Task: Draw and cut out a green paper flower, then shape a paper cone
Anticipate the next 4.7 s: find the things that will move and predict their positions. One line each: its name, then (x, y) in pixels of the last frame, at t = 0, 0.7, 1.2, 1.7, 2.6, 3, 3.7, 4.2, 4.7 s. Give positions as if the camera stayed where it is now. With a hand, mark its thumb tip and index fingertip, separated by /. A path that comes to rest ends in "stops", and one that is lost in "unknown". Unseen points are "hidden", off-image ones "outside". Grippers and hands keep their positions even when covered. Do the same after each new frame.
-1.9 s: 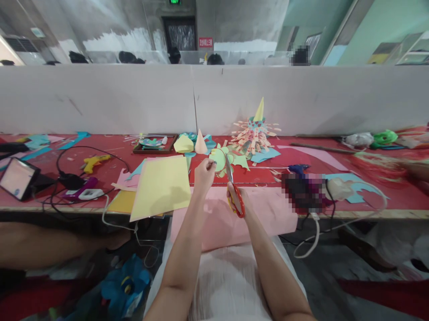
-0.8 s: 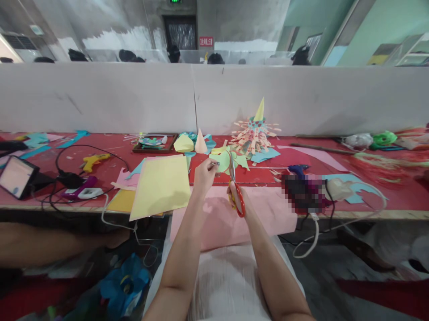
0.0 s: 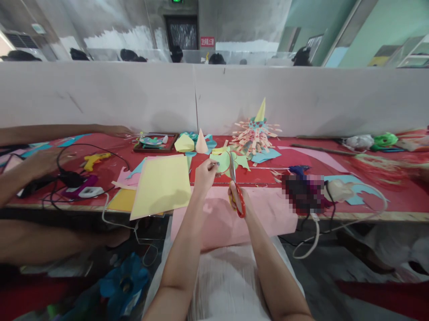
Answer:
left hand: (217, 164)/(218, 166) (216, 163)/(217, 165) (222, 164)/(220, 163) (223, 163)/(224, 164) (226, 165)/(228, 169) (225, 165)/(227, 171) (224, 164)/(225, 168) (222, 163)/(223, 166) (218, 161)/(218, 164)

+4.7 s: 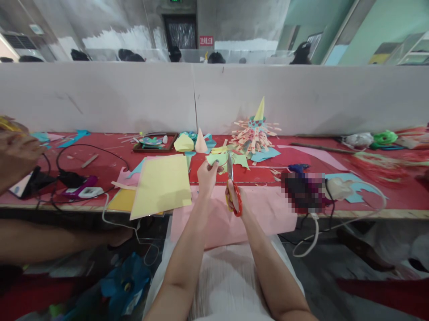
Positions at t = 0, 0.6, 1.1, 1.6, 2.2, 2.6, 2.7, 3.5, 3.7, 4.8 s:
red and yellow scissors: (232, 185) (232, 185) (232, 185) (237, 181) (256, 170) (260, 176) stops
green paper flower ring: (218, 163) (216, 164) (216, 165) (218, 167) (223, 169) (224, 172) (224, 172) (224, 172) (220, 174) (225, 172)
left hand: (217, 161)/(218, 164) (214, 161)/(215, 163) (214, 161)/(214, 165) (211, 170)/(210, 177) (213, 172)/(213, 171) (223, 174)/(219, 179) (224, 175)/(221, 179) (218, 174)/(219, 176) (219, 176)/(219, 177) (218, 173)/(216, 175)
right hand: (227, 180)/(228, 193) (227, 181)/(231, 195) (225, 182)/(230, 197) (231, 179)/(236, 189) (253, 168)/(253, 169) (229, 172)/(228, 175) (230, 173)/(230, 176) (231, 176)/(231, 167) (220, 181)/(220, 171) (231, 174)/(232, 174)

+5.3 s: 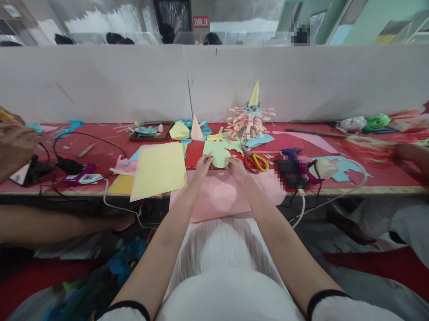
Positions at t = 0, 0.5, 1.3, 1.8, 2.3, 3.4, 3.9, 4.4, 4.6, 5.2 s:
green paper circle: (219, 158) (217, 163) (220, 162) (221, 160) (221, 161) (199, 145) (183, 144) (165, 176) stops
left hand: (213, 157)/(210, 161) (216, 160)/(214, 161) (216, 161)/(215, 160) (215, 160)/(214, 159) (217, 162)/(216, 159) (201, 154)/(198, 157) (190, 155)/(191, 151) unknown
right hand: (225, 159)/(227, 159) (222, 159)/(222, 159) (225, 159)/(223, 161) (226, 156)/(223, 158) (228, 154)/(230, 163) (233, 150)/(237, 160) (233, 150)/(236, 160) (232, 151)/(236, 161) (231, 150)/(235, 161) (229, 152)/(231, 162)

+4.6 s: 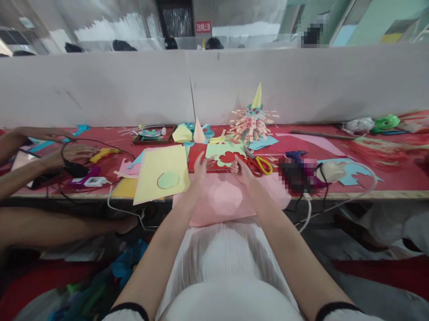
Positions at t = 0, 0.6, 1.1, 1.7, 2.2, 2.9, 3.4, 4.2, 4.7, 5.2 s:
green paper flower ring: (224, 161) (224, 158) (226, 158) (226, 160) (223, 163) (221, 164) (221, 163) (235, 161) (231, 165) (227, 165)
peach paper cone: (198, 133) (198, 133) (204, 127) (203, 152) (202, 152) (199, 150) stops
left hand: (208, 157)/(202, 149) (203, 129)/(199, 123) (206, 119)/(203, 117) (209, 152)/(201, 142) (210, 156)/(191, 144) (207, 156)/(189, 144) (205, 151)/(191, 143) (207, 154)/(198, 142) (209, 155)/(208, 149) (217, 158)/(219, 162)
right hand: (235, 153)/(239, 164) (232, 155)/(234, 165) (235, 154)/(235, 165) (235, 160)/(232, 157) (221, 168)/(222, 163) (224, 169)/(220, 164) (226, 169)/(221, 163) (238, 155)/(237, 157) (232, 159)/(234, 162) (225, 165)/(231, 166)

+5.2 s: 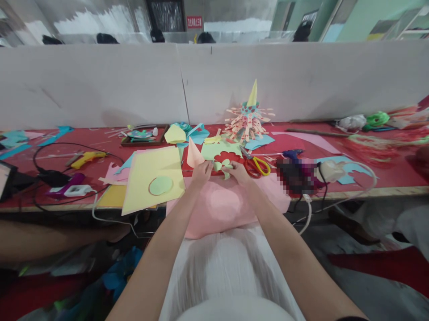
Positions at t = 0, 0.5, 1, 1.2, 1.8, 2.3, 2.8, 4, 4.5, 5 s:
left hand: (212, 161)/(215, 165) (211, 162)/(209, 162) (213, 163)/(210, 157) (215, 165)/(212, 159) (213, 165)/(209, 168) (212, 163)/(208, 168) (213, 163)/(209, 168) (208, 158)/(211, 164) (216, 166)/(214, 170) (218, 172)/(215, 171)
right hand: (222, 168)/(227, 168) (228, 160)/(228, 163) (228, 161)/(229, 163) (227, 163)/(228, 165) (226, 162)/(227, 165) (226, 162)/(226, 165) (224, 162)/(225, 167) (226, 160)/(224, 164) (226, 159)/(223, 161) (217, 170)/(220, 175)

